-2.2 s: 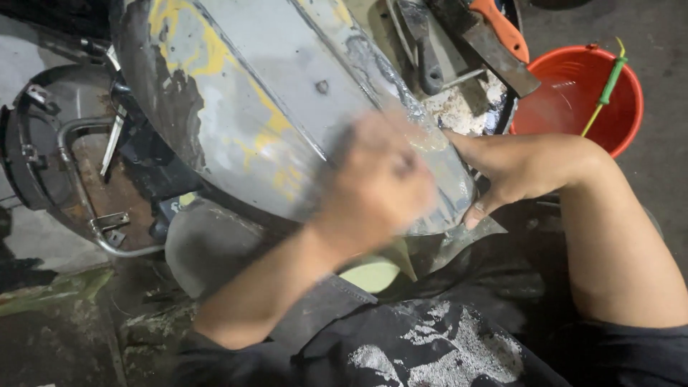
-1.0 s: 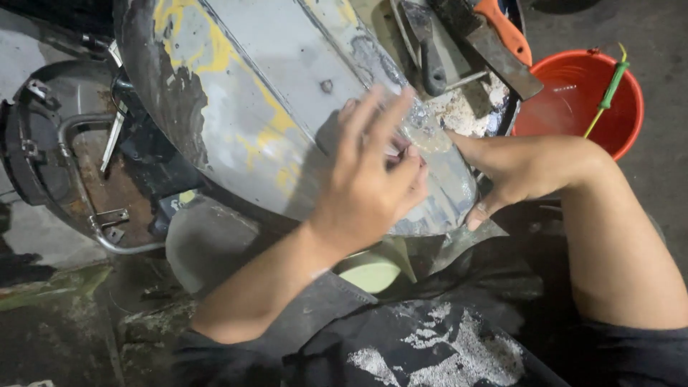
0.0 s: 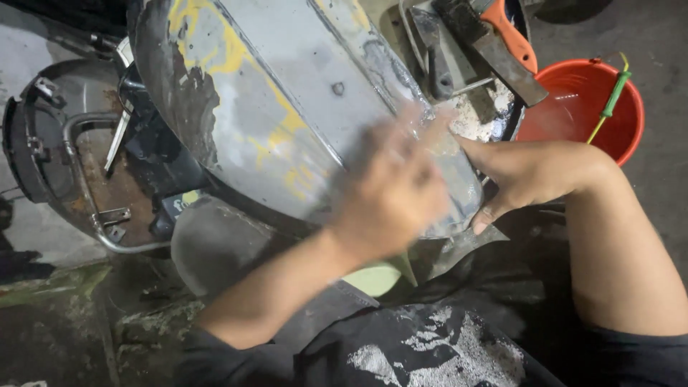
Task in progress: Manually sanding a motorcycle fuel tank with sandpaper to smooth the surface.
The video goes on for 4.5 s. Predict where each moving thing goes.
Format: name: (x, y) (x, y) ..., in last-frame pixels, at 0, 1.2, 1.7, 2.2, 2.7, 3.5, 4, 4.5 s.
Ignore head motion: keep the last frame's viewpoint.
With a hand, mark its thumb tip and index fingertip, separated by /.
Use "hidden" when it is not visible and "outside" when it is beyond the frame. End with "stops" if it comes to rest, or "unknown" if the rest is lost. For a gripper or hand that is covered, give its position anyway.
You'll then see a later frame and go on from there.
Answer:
small folded piece of sandpaper: hidden (397, 153) hidden hidden hidden hidden hidden (390, 138)
left hand: (437, 163)/(446, 117) (429, 151)/(416, 158) (477, 231)/(458, 237) (442, 160)/(419, 174) (432, 148)/(438, 106) (488, 220)/(492, 196) (464, 196)/(471, 187) (429, 151)/(409, 154)
right hand: (477, 237)/(434, 139) (478, 238)/(433, 128) (489, 220)/(445, 131) (479, 238)/(438, 130) (477, 236)/(434, 128) (487, 228)/(423, 169) (481, 235)/(426, 144) (478, 240)/(426, 152)

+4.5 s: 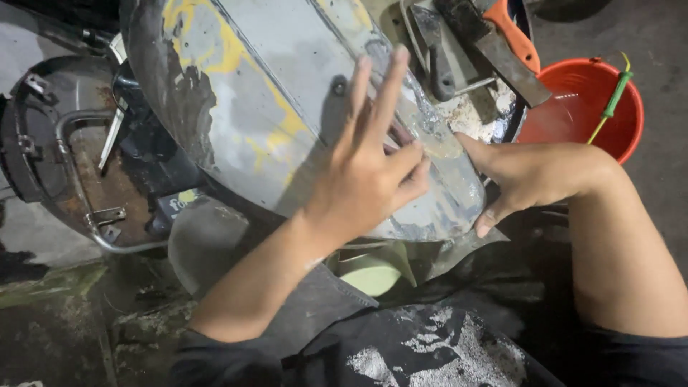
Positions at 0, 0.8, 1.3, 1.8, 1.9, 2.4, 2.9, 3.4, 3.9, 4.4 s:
small folded piece of sandpaper: (391, 138) (391, 149) (403, 163) (414, 175) hidden hidden hidden (406, 203) hidden hidden
left hand: (430, 151)/(410, 154) (420, 134)/(407, 141) (472, 211)/(440, 229) (448, 180)/(433, 183) (460, 206)/(437, 218) (454, 194)/(427, 219) (465, 218)/(438, 237) (437, 193)/(412, 207) (461, 218)/(445, 231) (452, 225)/(428, 229)
right hand: (479, 241)/(427, 152) (480, 240)/(444, 131) (480, 237)/(437, 185) (480, 244)/(427, 136) (484, 238)/(447, 134) (481, 239)/(444, 177) (484, 240)/(430, 150) (481, 239)/(436, 132) (484, 241)/(453, 129) (481, 241)/(437, 133)

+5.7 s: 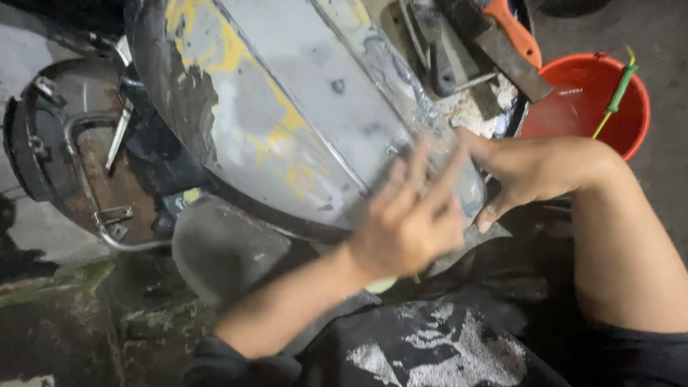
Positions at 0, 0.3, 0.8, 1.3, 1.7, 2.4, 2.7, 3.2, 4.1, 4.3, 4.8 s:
small folded piece of sandpaper: hidden hidden (406, 164) (418, 158) (426, 153) (421, 160) (419, 163) hidden hidden hidden (416, 164)
left hand: (463, 196)/(437, 214) (474, 207)/(447, 232) (437, 148)/(432, 120) (463, 179)/(464, 138) (452, 157)/(428, 165) (463, 172)/(457, 156) (436, 141)/(445, 100) (470, 175)/(468, 122) (469, 191)/(465, 180) (463, 181)/(466, 138) (449, 166)/(434, 164)
right hand: (485, 238)/(440, 136) (493, 234)/(459, 130) (483, 236)/(452, 118) (486, 239)/(439, 129) (481, 235)/(437, 143) (487, 233)/(438, 146) (483, 238)/(441, 126) (487, 236)/(433, 132) (491, 226)/(436, 155) (484, 236)/(436, 129) (484, 235)/(452, 124)

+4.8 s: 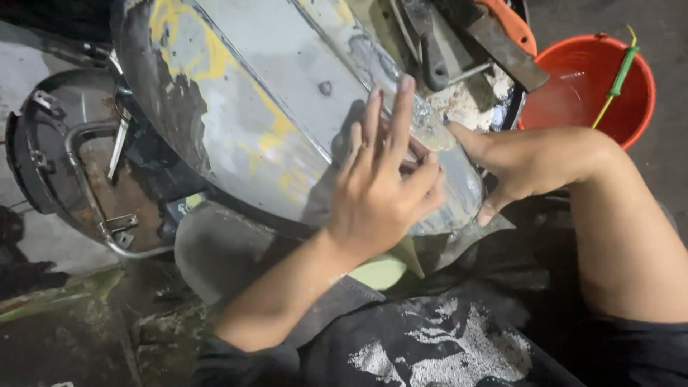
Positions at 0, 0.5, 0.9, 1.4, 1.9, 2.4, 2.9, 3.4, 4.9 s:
small folded piece of sandpaper: (407, 162) (408, 153) (408, 145) hidden hidden hidden hidden (309, 44) (263, 20)
left hand: (441, 163)/(425, 161) (467, 196)/(462, 188) (446, 144)/(422, 149) (495, 206)/(463, 231) (454, 161)/(449, 120) (434, 148)/(420, 156) (456, 193)/(434, 214) (332, 31)/(322, 42) (292, 5)/(291, 26)
right hand: (482, 229)/(445, 117) (487, 225)/(427, 150) (480, 231)/(447, 115) (487, 210)/(443, 187) (483, 232)/(424, 124) (483, 234)/(426, 125) (483, 232)/(449, 176) (484, 231)/(430, 135) (486, 226)/(459, 123)

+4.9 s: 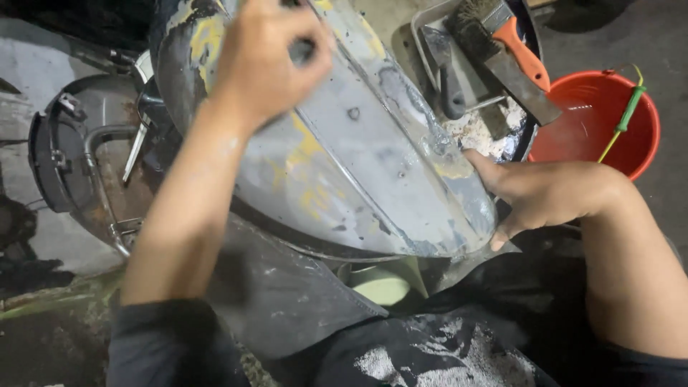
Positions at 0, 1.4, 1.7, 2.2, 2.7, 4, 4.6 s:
small folded piece of sandpaper: (300, 47) (311, 61) (305, 57) (327, 81) hidden hidden hidden
left hand: (328, 35)/(326, 53) (340, 43)/(324, 74) (336, 41)/(323, 67) (356, 66)/(344, 93) (440, 172)/(425, 160) (516, 230)/(479, 213) (501, 221)/(477, 234)
right hand: (498, 250)/(473, 147) (495, 249)/(469, 146) (494, 248)/(469, 143) (495, 248)/(466, 145) (495, 249)/(469, 138) (499, 246)/(444, 206) (495, 237)/(464, 233)

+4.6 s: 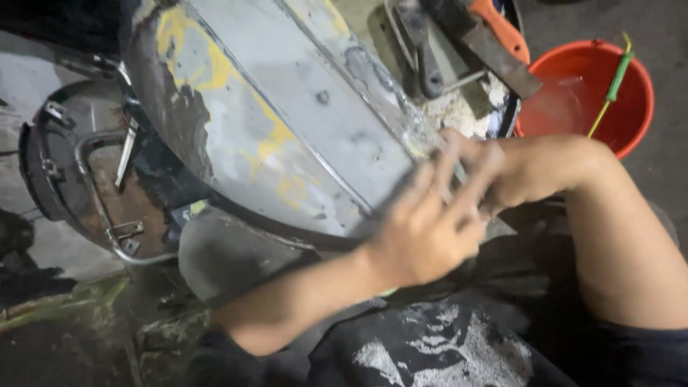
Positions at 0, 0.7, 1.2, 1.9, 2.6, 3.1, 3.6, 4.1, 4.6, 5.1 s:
small folded piece of sandpaper: hidden hidden hidden (407, 172) (403, 136) (428, 184) (422, 168) (416, 152) hidden hidden
left hand: (481, 201)/(458, 216) (447, 184)/(440, 150) (420, 158)/(398, 122) (430, 156)/(414, 166) (431, 141)/(417, 146) (457, 181)/(438, 180) (456, 173)/(434, 193) (439, 145)/(418, 170) (447, 164)/(420, 178) (461, 190)/(442, 203)
right hand: (479, 219)/(448, 217) (486, 229)/(448, 132) (478, 234)/(449, 120) (483, 239)/(447, 119) (491, 232)/(441, 163) (478, 238)/(432, 117) (479, 237)/(434, 118) (480, 234)/(446, 121) (479, 239)/(445, 128) (479, 234)/(428, 146)

